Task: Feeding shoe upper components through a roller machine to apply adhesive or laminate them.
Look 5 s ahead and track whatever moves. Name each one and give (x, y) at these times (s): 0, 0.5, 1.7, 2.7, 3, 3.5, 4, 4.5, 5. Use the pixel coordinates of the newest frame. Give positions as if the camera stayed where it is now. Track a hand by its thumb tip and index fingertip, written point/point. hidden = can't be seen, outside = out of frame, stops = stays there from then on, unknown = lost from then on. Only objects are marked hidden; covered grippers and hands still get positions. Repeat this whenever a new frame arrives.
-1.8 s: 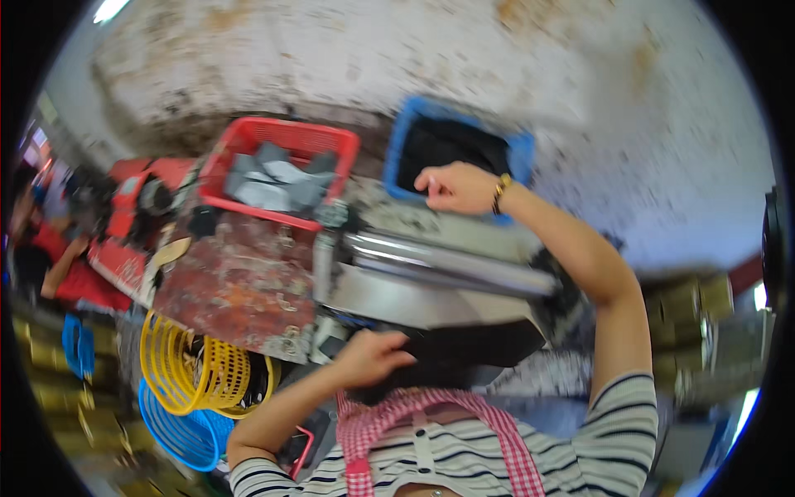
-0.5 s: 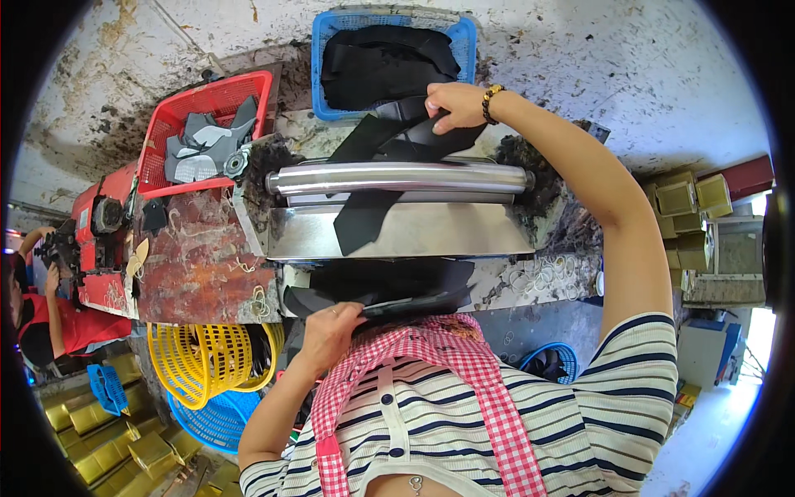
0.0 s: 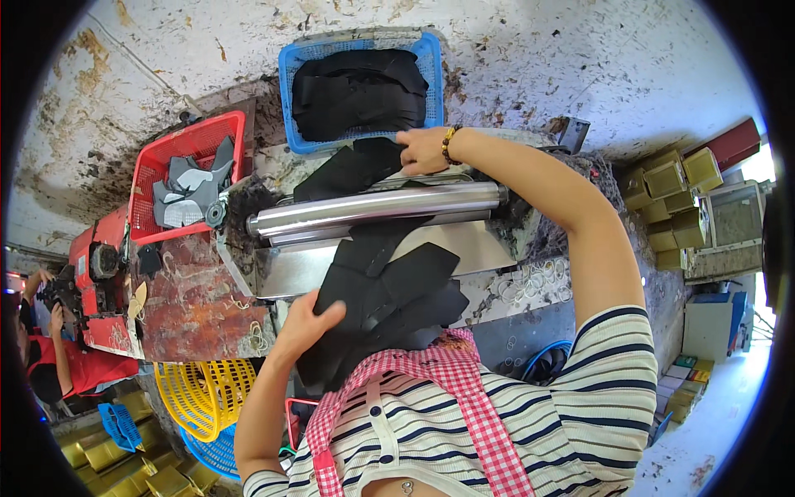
black shoe upper piece: (365, 255) (349, 197) hidden hidden hidden hidden hidden hidden hidden
black shoe upper piece: (391, 292) (366, 273) (361, 242) hidden hidden hidden hidden hidden hidden
black shoe upper piece: hidden hidden (388, 325) (353, 162) (320, 99) (184, 179) (193, 176) stops
black shoe upper piece: hidden hidden hidden hidden hidden hidden (360, 288) (352, 217) (349, 182)
black shoe upper piece: hidden hidden hidden hidden hidden hidden hidden (385, 285) (382, 231)
left hand: (345, 305)/(334, 309) (358, 332)/(356, 320) (364, 319)/(361, 318) (366, 343)/(357, 336) (371, 337)/(371, 319) (372, 350)/(379, 330) (350, 294)/(345, 304) (380, 291)/(363, 300) (336, 366)/(341, 342)
right hand: (409, 171)/(410, 164) (420, 171)/(411, 176) (424, 174)/(425, 168) (402, 110)/(398, 91) (295, 58)/(290, 46) (227, 191)/(216, 189) (377, 184)/(390, 178) (395, 166)/(381, 170) (407, 170)/(405, 158)

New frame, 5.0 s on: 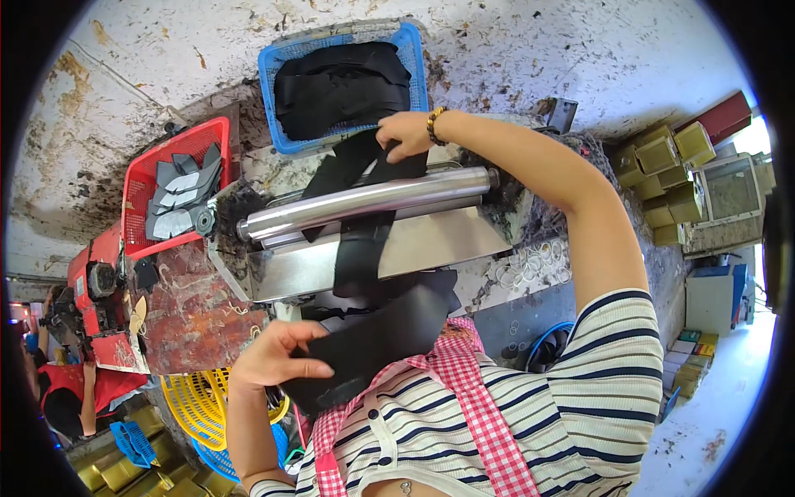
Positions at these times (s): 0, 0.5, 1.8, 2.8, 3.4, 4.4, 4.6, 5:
black shoe upper piece: (333, 180) (306, 180) hidden hidden hidden hidden hidden hidden
black shoe upper piece: (370, 226) (346, 185) hidden hidden hidden hidden hidden hidden
black shoe upper piece: (370, 348) (378, 260) (136, 136) (170, 199) stops
black shoe upper piece: hidden hidden hidden (323, 231) (303, 185) hidden hidden hidden
black shoe upper piece: hidden hidden hidden (359, 280) (332, 234) hidden hidden hidden
black shoe upper piece: hidden hidden hidden hidden (381, 270) (361, 135) (331, 112) (132, 132)
left hand: (334, 368)/(337, 343) (340, 320)/(326, 310) (345, 346)/(351, 318) (354, 291)/(352, 292) (355, 274)/(351, 274) (352, 347)/(353, 331) (365, 345)/(364, 322) (359, 343)/(359, 320)
right hand: (390, 163)/(387, 150) (417, 167)/(409, 163) (168, 179)/(169, 176) (386, 161)/(358, 158) (391, 151)/(380, 158) (377, 82)/(374, 69) (316, 46)/(312, 33) (148, 170)/(145, 167)

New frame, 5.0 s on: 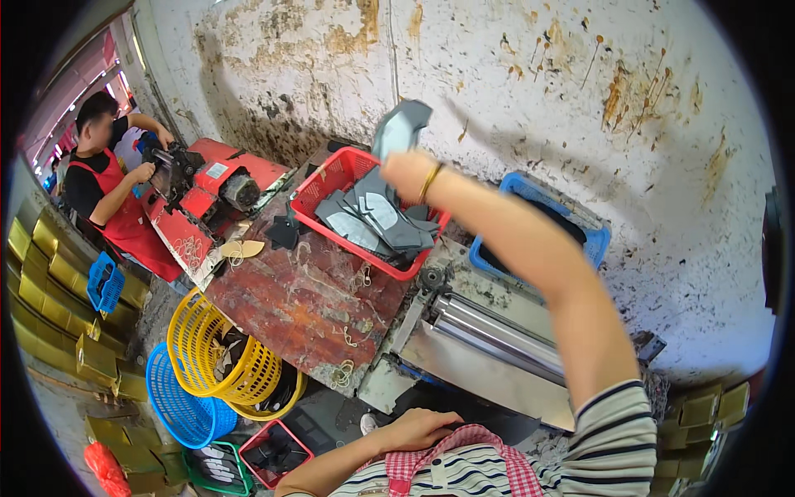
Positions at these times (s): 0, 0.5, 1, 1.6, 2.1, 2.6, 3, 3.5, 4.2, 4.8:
black shoe upper piece: (397, 134) (378, 207) stops
black shoe upper piece: hidden (454, 392) (484, 344) (485, 304) hidden hidden hidden hidden hidden hidden
black shoe upper piece: hidden hidden (488, 415) (488, 363) (528, 312) (541, 309) (528, 301) (513, 305) (523, 267) hidden
black shoe upper piece: hidden hidden hidden hidden hidden (472, 427) (492, 385) (480, 383) (523, 310) (529, 305)
dark shoe upper piece with pale patch: hidden hidden hidden hidden hidden hidden hidden hidden (481, 410) (495, 360)
left hand: (449, 434)/(461, 420) (463, 380)/(444, 392) (465, 432)/(466, 422) (425, 432)/(431, 404) (433, 430)/(435, 425) (438, 428)/(440, 419) (467, 400)/(450, 409) (459, 404)/(438, 406) (478, 415)/(463, 410) (519, 341)/(522, 314)
right hand: (407, 185)/(403, 178) (502, 305)/(509, 308) (548, 316)/(524, 302) (550, 330)/(550, 322) (572, 301)/(573, 292) (577, 302)/(577, 293) (558, 316)/(559, 315) (532, 330)/(541, 330) (567, 280)/(568, 271) (559, 337)/(562, 330)

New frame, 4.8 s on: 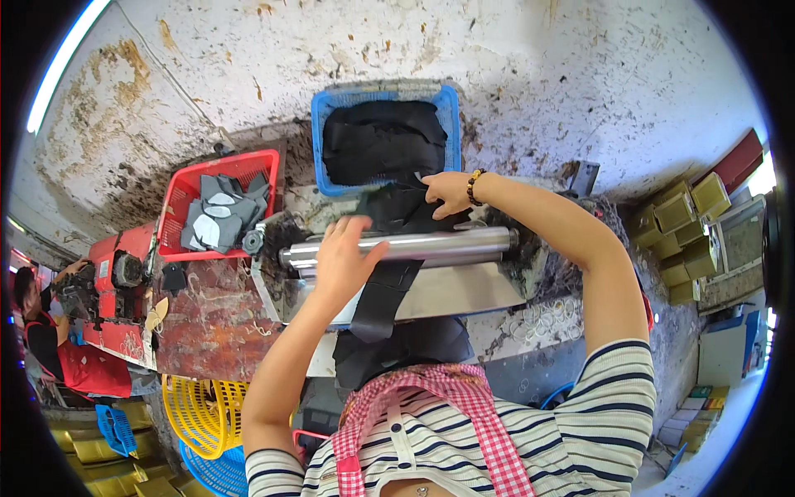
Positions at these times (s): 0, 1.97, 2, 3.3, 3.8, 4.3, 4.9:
dark shoe upper piece with pale patch: (391, 276) (257, 243) (265, 246) (320, 312) (339, 348) (330, 345) (344, 344)
left hand: (384, 249)/(368, 222) (265, 331)/(274, 311) (272, 333)/(279, 314) (338, 356)/(327, 360) (341, 361)/(343, 361) (336, 362)/(334, 364) (345, 359)/(345, 359)
right hand: (443, 218)/(445, 209) (255, 262)/(255, 230) (263, 264)/(265, 234) (360, 348)/(337, 339) (351, 321)/(344, 319) (362, 354)/(344, 343) (375, 352)/(355, 341)

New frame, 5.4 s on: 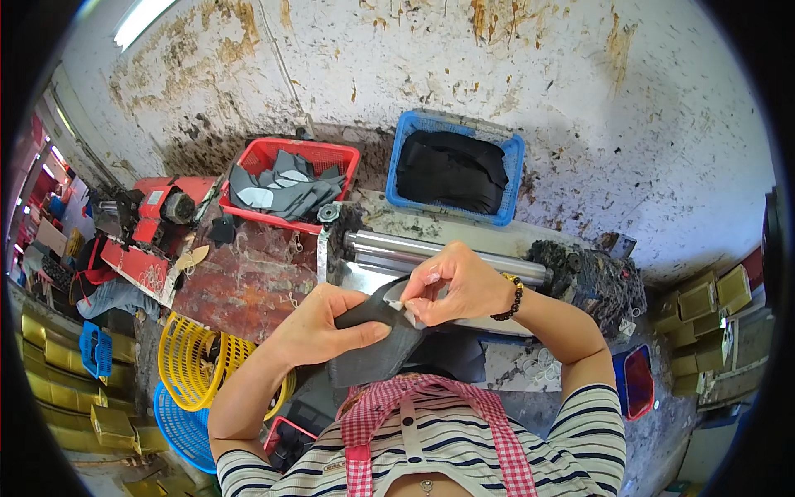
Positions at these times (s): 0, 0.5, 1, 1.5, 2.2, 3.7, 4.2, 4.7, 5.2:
dark shoe upper piece with pale patch: (391, 317) (353, 292) (365, 282) (378, 289) (397, 279) (379, 296) (383, 272) (392, 279) (400, 297)
left hand: (385, 328)/(388, 325) (370, 306)/(370, 278) (346, 274)/(370, 293) (351, 264)/(370, 291) (379, 286)/(380, 292) (384, 281)/(381, 274) (390, 272)/(386, 267) (393, 278)/(386, 272) (398, 276)/(394, 272)
right hand: (418, 308)/(409, 309) (376, 282)/(375, 278) (380, 292)/(395, 288) (383, 295)/(406, 295) (394, 285)/(409, 280) (405, 292)/(410, 303) (406, 293)/(425, 278) (417, 293)/(423, 274) (419, 287)/(422, 275)

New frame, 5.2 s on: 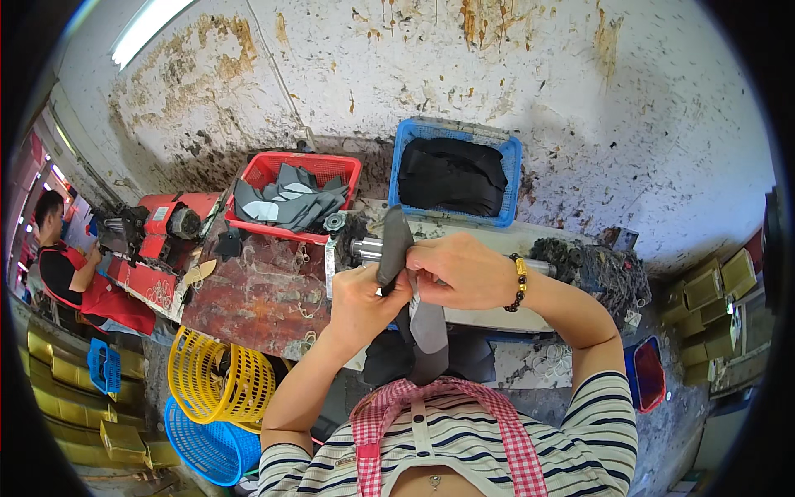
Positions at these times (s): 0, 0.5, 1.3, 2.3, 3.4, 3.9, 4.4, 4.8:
dark shoe upper piece with pale patch: (406, 296) (414, 296) (418, 292) (417, 283) (412, 288) (412, 278) (409, 283) (403, 266)
left hand: (403, 276)/(400, 273) (409, 280)/(399, 282) (414, 276)/(411, 282) (416, 267)/(420, 274) (415, 267)/(419, 267) (406, 267)/(411, 272) (393, 262)/(398, 289) (412, 271)/(416, 278)
right hand: (424, 285)/(426, 274) (431, 289)/(435, 277) (435, 287)/(441, 275) (444, 279)/(449, 274) (441, 276)/(448, 277) (442, 257)/(446, 266) (451, 247)/(440, 256) (426, 278)/(434, 277)

